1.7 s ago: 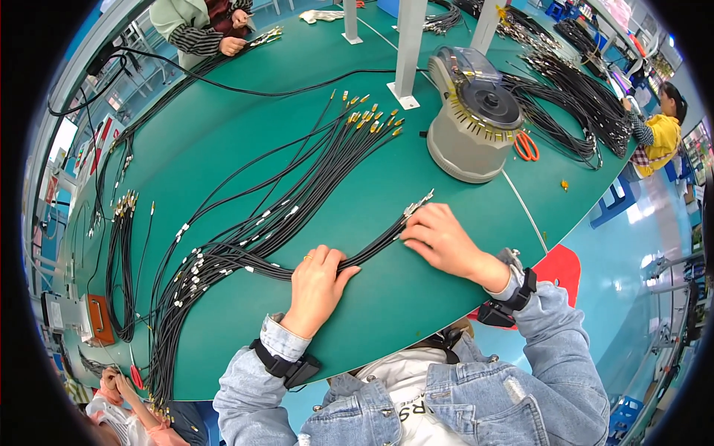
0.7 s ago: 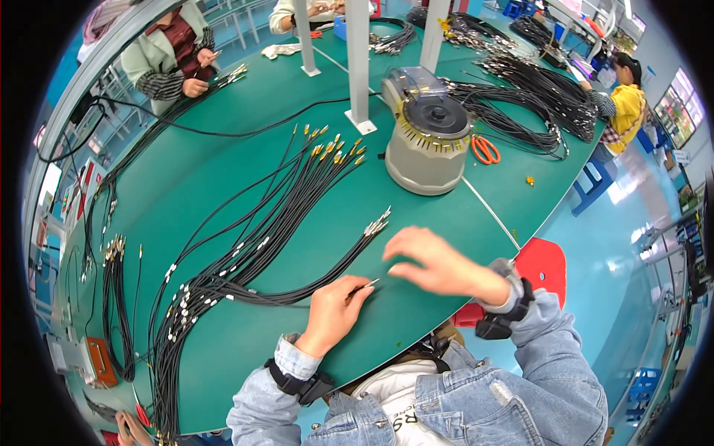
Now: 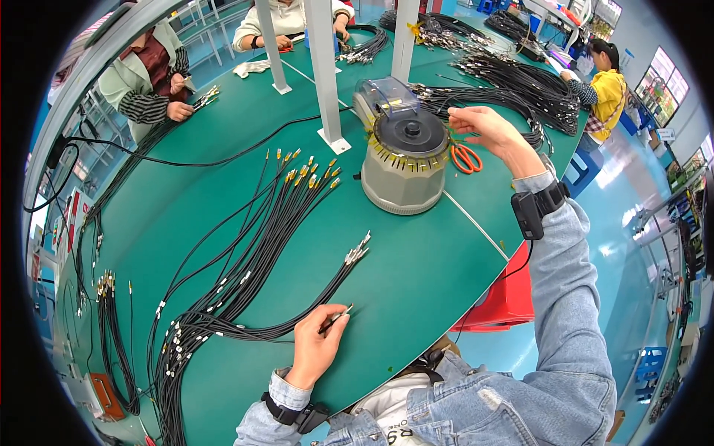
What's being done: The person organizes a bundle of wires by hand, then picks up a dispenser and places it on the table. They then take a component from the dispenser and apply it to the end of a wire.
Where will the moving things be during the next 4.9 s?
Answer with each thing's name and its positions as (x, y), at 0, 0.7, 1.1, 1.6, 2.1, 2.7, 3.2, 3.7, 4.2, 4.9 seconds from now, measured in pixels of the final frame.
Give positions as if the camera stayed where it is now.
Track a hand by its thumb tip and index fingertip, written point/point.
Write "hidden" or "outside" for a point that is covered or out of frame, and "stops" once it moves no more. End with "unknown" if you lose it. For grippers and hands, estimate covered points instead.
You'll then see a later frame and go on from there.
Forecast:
black wire with metal connector: (339, 316) (339, 314) (339, 313) (339, 313) (325, 301) (316, 302) stops
piece of yellow tape: hidden hidden hidden (446, 123) (433, 164) (331, 306) (325, 307) stops
left hand: (344, 319)/(341, 312) (343, 319)/(341, 312) (343, 318)/(340, 311) (342, 319)/(340, 311) (326, 308)/(331, 305) (317, 314)/(321, 304) (317, 314)/(319, 300) (316, 314)/(319, 301) (314, 314)/(319, 303) (312, 312)/(318, 309)
right hand: (448, 111)/(448, 123) (445, 118)/(447, 124) (447, 120)/(447, 125) (444, 120)/(444, 125) (436, 154)/(431, 154) (331, 314)/(330, 311) (324, 312)/(326, 309) stops

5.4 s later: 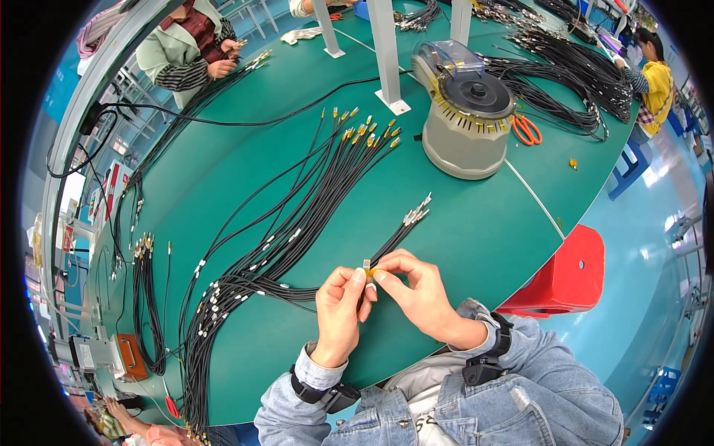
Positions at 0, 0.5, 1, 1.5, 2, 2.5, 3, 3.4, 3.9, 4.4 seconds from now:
black wire with metal connector: (367, 270) (369, 271) (373, 273) (360, 272) (364, 272) (365, 275) (367, 277) (367, 277) (369, 280) (365, 292)
piece of yellow tape: (373, 273) (373, 274) (374, 277) (360, 273) (364, 275) (365, 277) (367, 278) (367, 278) (369, 282) (366, 290)
left hand: (356, 271)/(365, 283) (359, 271)/(366, 283) (362, 275)/(368, 286) (364, 281)/(360, 285) (362, 282)/(363, 290) (359, 282)/(366, 291) (356, 284)/(371, 291) (356, 282)/(371, 291) (356, 281)/(371, 297) (355, 286)/(366, 313)
right hand: (378, 276)/(375, 276) (381, 277)/(377, 280) (380, 278)/(376, 281) (384, 271)/(376, 268) (377, 273)/(371, 269) (378, 281)/(373, 283) (374, 285)/(372, 284) (375, 286)/(374, 285) (374, 286)/(373, 284) (371, 293)/(361, 286)

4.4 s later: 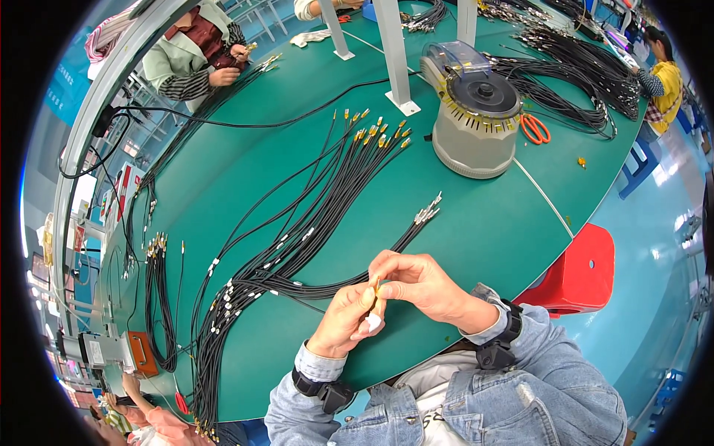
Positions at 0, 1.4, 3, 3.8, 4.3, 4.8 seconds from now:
black wire with metal connector: (376, 289) (389, 276) (386, 340) stops
black wire with metal connector: hidden hidden (413, 227) (419, 246) (418, 244) (414, 243)
piece of yellow tape: (377, 287) (391, 271) (389, 342) stops
piece of yellow tape: hidden hidden (465, 206) (419, 247) stops
left hand: (367, 283)/(377, 310) (393, 286)/(394, 293) (410, 236)/(408, 232) (416, 255)/(420, 248) (415, 254)/(419, 246) (411, 253)/(414, 245)
right hand: (382, 290)/(373, 283) (393, 275)/(385, 268) (473, 207)/(469, 211) (424, 255)/(426, 253) stops

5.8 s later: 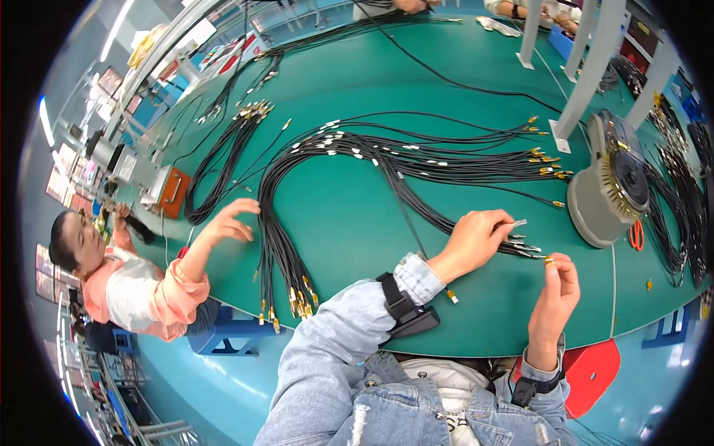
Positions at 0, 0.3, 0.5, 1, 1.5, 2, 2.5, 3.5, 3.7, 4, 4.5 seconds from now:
black wire with metal connector: (514, 224) (514, 226) (515, 228) (509, 225) (507, 236) (512, 220) (489, 231) (490, 243) stops
piece of yellow tape: (549, 260) (546, 261) (543, 261) (538, 257) (513, 245) (543, 243) (506, 248) (490, 246) stops
left hand: (508, 228)/(508, 224) (506, 230)/(507, 223) (507, 235)/(509, 226) (501, 231)/(506, 221) (501, 242)/(505, 234) (505, 223)/(507, 221) (485, 241)/(488, 232) (482, 253)/(484, 241) (481, 254)/(483, 240) (481, 249)/(487, 241) (483, 249)/(489, 239)
right hand: (550, 268)/(548, 268) (547, 269)/(546, 269) (546, 269)/(545, 269) (537, 266)/(537, 268) (512, 254)/(514, 253) (541, 251)/(541, 252) (504, 257)/(507, 255) (489, 255)/(493, 251) (489, 255)/(493, 252) unknown

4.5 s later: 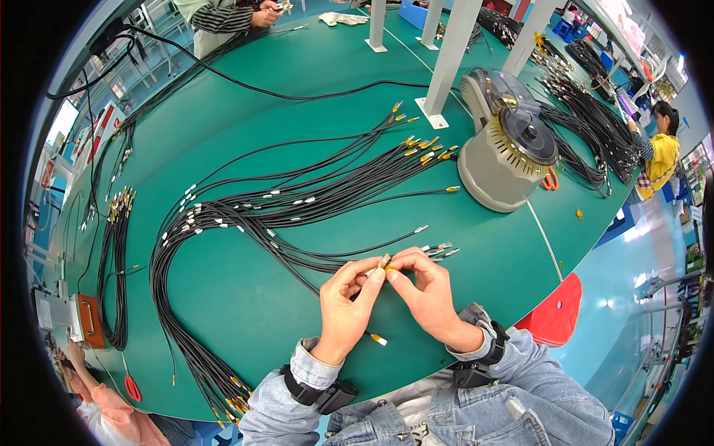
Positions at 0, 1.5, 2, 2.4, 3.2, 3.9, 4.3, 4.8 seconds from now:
black wire with metal connector: (383, 264) (388, 264) (388, 263) (386, 263) (386, 264) (387, 264) (387, 268) (386, 279)
left hand: (378, 274)/(381, 260) (383, 276)/(383, 259) (382, 276)/(381, 261) (379, 272)/(378, 265) (376, 273)/(377, 273) (376, 271)/(376, 274) (375, 272)/(380, 278) (380, 279)/(385, 286)

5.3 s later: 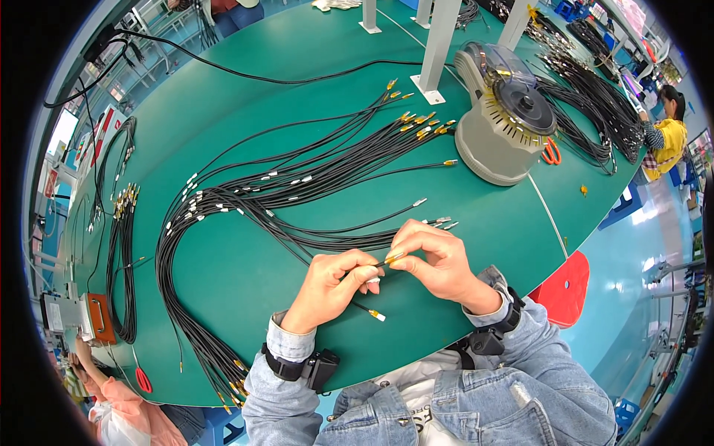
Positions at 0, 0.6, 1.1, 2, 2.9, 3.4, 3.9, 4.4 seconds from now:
black wire with metal connector: (388, 261) (380, 320) (377, 312) (358, 344) stops
black wire with metal connector: hidden hidden hidden hidden hidden (422, 232) (414, 220) (398, 223)
piece of yellow tape: (390, 260) (384, 322) (375, 330) (360, 346) stops
piece of yellow tape: hidden hidden hidden (546, 129) (470, 214) (467, 223) (445, 231) (398, 230)
left hand: (373, 268)/(376, 274) (366, 319)/(366, 310) (365, 316)/(363, 310) (385, 282)/(385, 270) (403, 245)/(404, 236) (401, 244)/(402, 236) (410, 227)/(413, 224) (394, 233)/(401, 227)
right hand: (393, 266)/(395, 258) (445, 256)/(446, 249) (383, 316)/(381, 306) (552, 123)/(547, 129) (476, 217)/(472, 220) (472, 225)/(468, 229) (446, 239)/(446, 238) (404, 237)/(403, 234)

